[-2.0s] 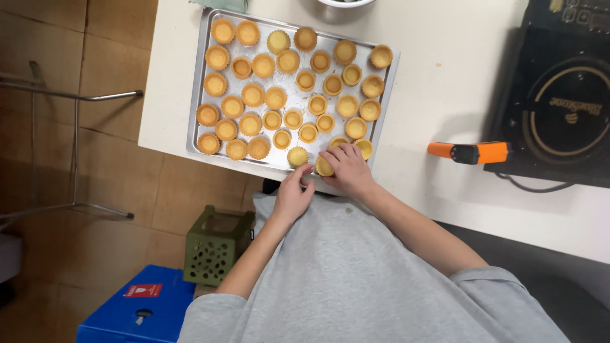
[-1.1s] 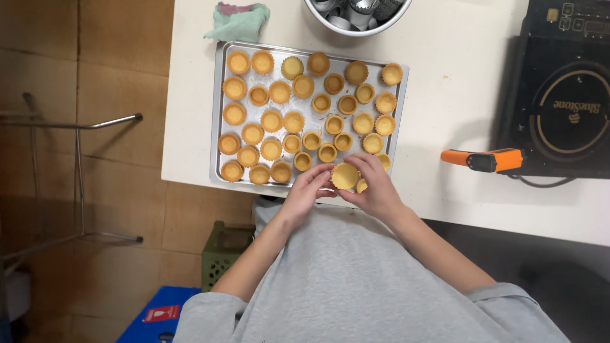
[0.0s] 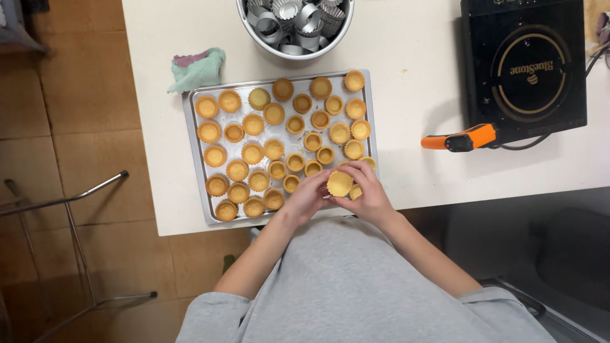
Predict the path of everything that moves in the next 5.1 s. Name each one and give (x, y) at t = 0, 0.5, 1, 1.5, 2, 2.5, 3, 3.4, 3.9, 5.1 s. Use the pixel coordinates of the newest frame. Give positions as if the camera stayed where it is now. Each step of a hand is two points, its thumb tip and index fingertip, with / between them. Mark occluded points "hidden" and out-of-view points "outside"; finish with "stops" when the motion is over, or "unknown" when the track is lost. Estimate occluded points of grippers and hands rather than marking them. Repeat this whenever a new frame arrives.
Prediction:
pale fluted tart shell: (339, 183) (352, 182) (371, 166) (373, 168) (383, 163) (367, 127) (373, 121) stops
golden fluted tart shell: hidden hidden (355, 195) (361, 192) (363, 188) (348, 172) (318, 188) hidden hidden hidden
left hand: (328, 173)/(340, 172) (335, 176)/(348, 174) (339, 193)/(332, 182) (370, 204)/(357, 179) (369, 198)/(360, 174) (352, 180)/(344, 157) (334, 193)/(319, 176) (326, 195)/(312, 179) (322, 194)/(310, 180) (320, 190)/(309, 185)
right hand: (334, 199)/(339, 169) (348, 198)/(348, 167) (367, 178)/(366, 152) (366, 179)/(362, 153) (373, 176)/(371, 150) (360, 139)/(362, 109) (385, 161)/(389, 138) (371, 199)/(367, 183) (358, 210)/(351, 197) (344, 210)/(331, 204)

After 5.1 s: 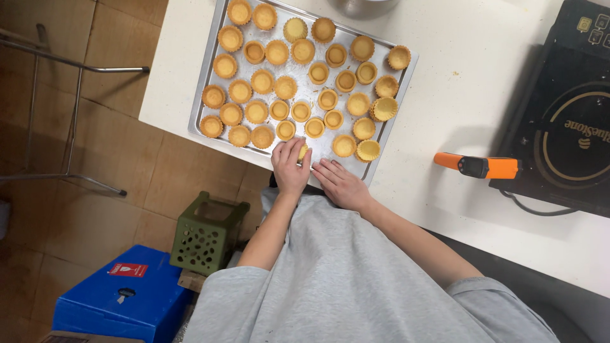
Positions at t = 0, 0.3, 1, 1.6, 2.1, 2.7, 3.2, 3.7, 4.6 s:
golden fluted tart shell: hidden hidden (305, 150) (298, 136) hidden hidden hidden hidden hidden
left hand: (311, 153)/(304, 142) (312, 156)/(301, 140) (303, 150)/(306, 140) (307, 140)/(306, 126) (316, 46)/(323, 31) (318, 57)/(326, 38) (320, 55)/(327, 33) (330, 67)/(330, 41) (330, 51)/(333, 34)
right hand: (323, 183)/(314, 170) (323, 184)/(314, 171) (334, 188)/(328, 171) (344, 170)/(344, 153) (324, 63)/(335, 39) (323, 68)/(331, 44) (326, 65)/(335, 39) (343, 82)/(356, 63) (358, 101)/(370, 85)

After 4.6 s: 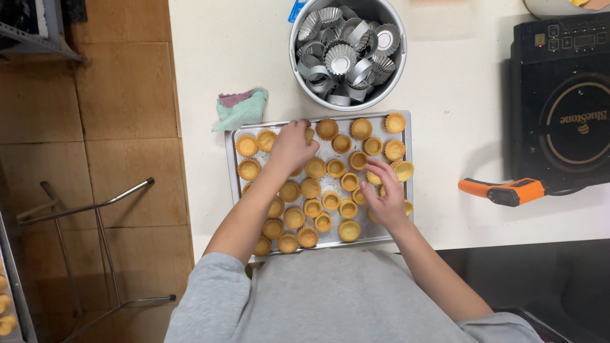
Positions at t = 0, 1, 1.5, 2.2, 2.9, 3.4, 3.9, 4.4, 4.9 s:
golden fluted tart shell: hidden (313, 150) (308, 138) (311, 166) (314, 182) (314, 176) (333, 125) (324, 137) (319, 178)
golden fluted tart shell: hidden (294, 151) (275, 138) (286, 158) (292, 172) (297, 181) (262, 139) (267, 145) (297, 163)
left hand: (312, 140)/(307, 124) (298, 161)/(294, 133) (283, 152)/(274, 125) (291, 172)/(287, 143) (296, 192)/(302, 172) (299, 193)/(297, 166) (265, 151)/(259, 123) (270, 156)/(265, 131) (293, 177)/(301, 147)
right hand: (361, 184)/(365, 167) (311, 160)/(319, 136) (306, 152)/(309, 123) (315, 180)/(307, 151) (316, 196)/(312, 168) (313, 186)/(314, 162) (334, 138)/(331, 109) (329, 149)/(321, 124) (324, 192)/(313, 164)

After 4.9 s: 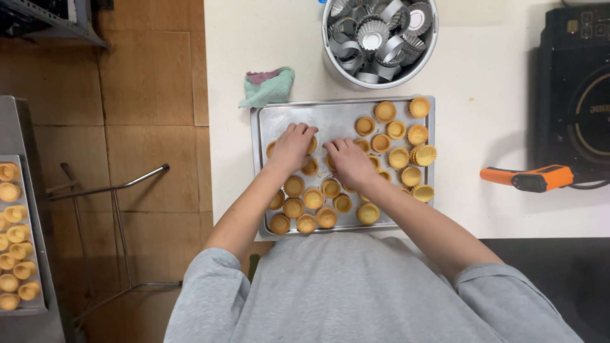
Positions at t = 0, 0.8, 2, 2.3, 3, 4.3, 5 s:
pale fluted tart shell: (368, 213) (366, 213) (325, 229) (325, 226) (325, 228) (321, 216) (314, 222)
golden fluted tart shell: (332, 160) (332, 176) stops
golden fluted tart shell: (310, 144) (299, 161) stops
golden fluted tart shell: (275, 199) (274, 190) (280, 172) (280, 175) (281, 173) (283, 228) (273, 223)
left hand: (305, 158)/(315, 128) (269, 191)/(267, 160) (286, 185)/(272, 159) (284, 193)/(276, 166) (282, 192)/(278, 165) (287, 241)/(277, 222) (281, 234)/(265, 214)
right hand: (335, 174)/(327, 145) (364, 218)/(365, 195) (331, 241)/(314, 219) (335, 236)/(320, 215) (329, 240)/(316, 216) (326, 224)/(316, 201) (321, 227)/(309, 203)

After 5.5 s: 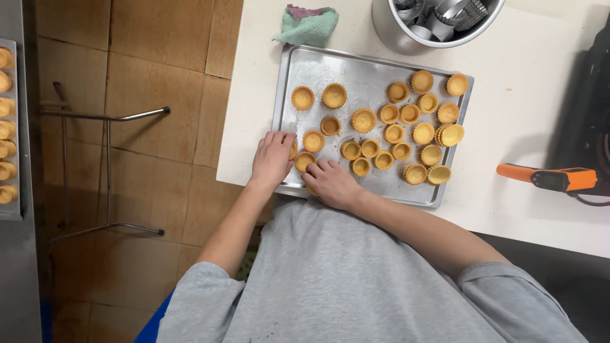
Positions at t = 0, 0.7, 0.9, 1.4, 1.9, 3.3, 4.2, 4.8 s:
pale fluted tart shell: (331, 158) (335, 151) (336, 149) (358, 82) (365, 75) stops
golden fluted tart shell: (292, 149) (299, 118) (293, 127) (293, 146) (316, 137) (299, 83) stops
golden fluted tart shell: (423, 133) (423, 133) (423, 133) (423, 133) (423, 133) (423, 133) (409, 129) hidden
golden fluted tart shell: (415, 173) (415, 173) (415, 173) (415, 173) (415, 173) (391, 158) (424, 115) (444, 88)
left hand: (291, 162)/(294, 134) (301, 132)/(299, 99) (293, 141)/(294, 108) (299, 161)/(295, 130) (312, 151)/(317, 122) (323, 148)/(322, 131) (352, 174)/(356, 159) (387, 186)/(397, 164)
right hand: (315, 188)/(307, 179) (321, 180)/(314, 169) (334, 162)/(331, 137) (359, 101)/(359, 69) (341, 183)/(343, 171) (377, 167)/(391, 146) (400, 145)/(408, 122) (433, 105)/(445, 78)

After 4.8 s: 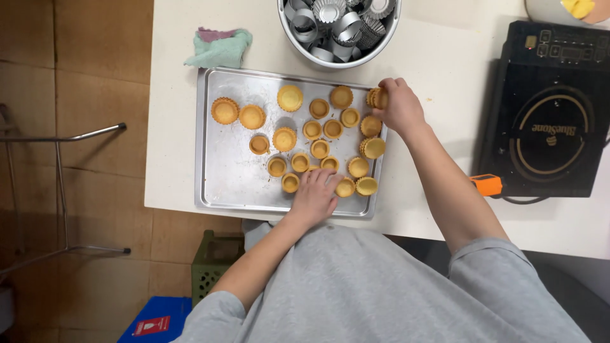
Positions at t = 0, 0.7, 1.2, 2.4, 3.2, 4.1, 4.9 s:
golden fluted tart shell: (380, 98) (372, 118) (366, 120) (260, 156) (261, 154) (254, 152) (253, 151)
left hand: (334, 198)/(341, 176) (364, 174)/(356, 138) (362, 168)/(354, 152) (244, 143)/(242, 141) (251, 171)/(248, 137) stops
right hand: (374, 114)/(382, 87) (370, 135)/(371, 107) (369, 135)/(368, 109) (253, 167)/(253, 147) (247, 168)/(251, 138) (237, 167)/(241, 136) (243, 166)/(247, 139)

